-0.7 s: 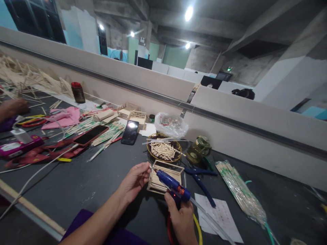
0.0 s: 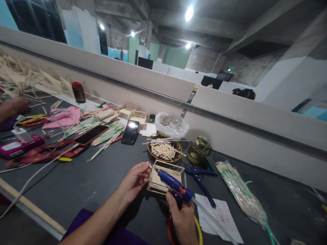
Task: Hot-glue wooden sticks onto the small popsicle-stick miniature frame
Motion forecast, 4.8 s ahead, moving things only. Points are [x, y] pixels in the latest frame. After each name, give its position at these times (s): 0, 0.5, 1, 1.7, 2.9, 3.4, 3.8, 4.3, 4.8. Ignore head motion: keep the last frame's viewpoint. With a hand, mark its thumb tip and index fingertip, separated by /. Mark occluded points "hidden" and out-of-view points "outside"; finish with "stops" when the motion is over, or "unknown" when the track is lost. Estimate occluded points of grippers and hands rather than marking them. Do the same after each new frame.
blue hot glue gun: [175, 187] [174, 187] [175, 187] [175, 187] [176, 186] [188, 184] [189, 182] stops
left hand: [151, 164]/[149, 169] [151, 164]/[149, 169] [151, 164]/[149, 169] [152, 165]/[151, 169] [151, 166]/[151, 164] [155, 163]/[155, 164] stops
right hand: [169, 193]/[169, 188] [169, 193]/[168, 187] [169, 193]/[168, 187] [169, 193]/[168, 187] [169, 193]/[169, 188] [178, 189]/[176, 184] [181, 188]/[178, 182] stops

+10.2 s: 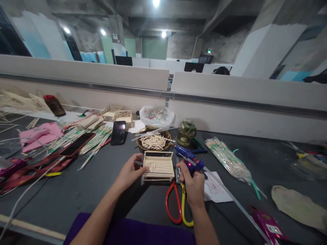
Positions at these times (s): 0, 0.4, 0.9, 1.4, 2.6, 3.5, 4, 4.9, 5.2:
blue hot glue gun: [191, 160] [188, 161] [189, 160] [187, 161] [152, 151] [153, 150] [152, 150] [171, 149] [192, 154]
miniature wooden stick frame: [158, 167] [158, 168] [157, 168] [157, 169] [145, 170] [143, 169] [141, 169] [149, 166] [156, 165]
left hand: [148, 167]/[145, 158] [144, 163]/[146, 158] [141, 159]/[143, 155] [141, 155]/[147, 147] [142, 160]/[148, 150] [143, 159]/[147, 149] [143, 160]/[147, 149] [139, 156]/[143, 149] [141, 172]/[146, 154]
right hand: [182, 163]/[178, 165] [181, 163]/[178, 167] [180, 164]/[178, 167] [177, 167]/[176, 169] [145, 157]/[144, 161] [146, 156]/[144, 161] [146, 156]/[143, 160] [163, 154]/[162, 156] [183, 158]/[181, 160]

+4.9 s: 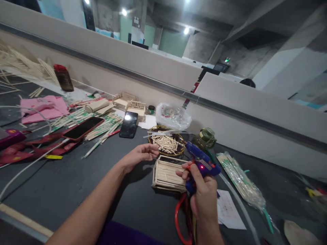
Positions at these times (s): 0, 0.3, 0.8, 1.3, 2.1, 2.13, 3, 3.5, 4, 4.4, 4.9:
blue hot glue gun: [202, 161] [222, 172] [221, 175] [221, 175] [211, 175] stops
miniature wooden stick frame: [170, 174] [176, 175] [175, 170] [173, 169] [175, 174] [175, 174] [170, 176] [172, 175] stops
left hand: [155, 158]/[159, 150] [156, 178]/[160, 157] [156, 177]/[162, 157] [154, 171]/[159, 152] [160, 183]/[168, 160] [160, 184]/[168, 160] [152, 159]/[156, 159] [156, 160]/[162, 160] stops
right hand: [191, 165]/[186, 166] [211, 174]/[205, 174] [214, 175]/[204, 177] [215, 175]/[204, 180] [202, 176]/[197, 177] [202, 176]/[197, 178] [203, 178]/[203, 178] stops

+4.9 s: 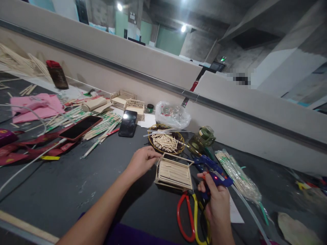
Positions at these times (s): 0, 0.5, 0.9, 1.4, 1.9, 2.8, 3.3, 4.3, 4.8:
blue hot glue gun: [213, 173] [215, 173] [217, 174] [223, 176] [211, 172] [206, 170] [206, 171] [211, 172] [213, 173]
left hand: [157, 158]/[164, 158] [159, 158]/[165, 159] [162, 158]/[161, 164] [129, 142]/[125, 158] [159, 168]/[153, 165] [150, 171]/[148, 176] [152, 172]/[150, 176] unknown
right hand: [205, 174]/[202, 174] [207, 174]/[204, 174] [211, 174]/[206, 175] [215, 175]/[206, 175] [206, 172]/[197, 173] [202, 172]/[194, 173] [201, 173]/[194, 175] unknown

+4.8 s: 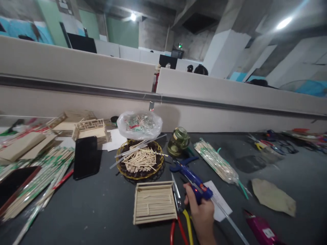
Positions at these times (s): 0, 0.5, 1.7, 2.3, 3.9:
blue hot glue gun: [197, 185] [198, 190] [225, 210] outside [208, 179]
right hand: [187, 188]/[187, 200] [193, 199]/[187, 195] [221, 226]/[211, 219] outside [199, 181]/[195, 176]

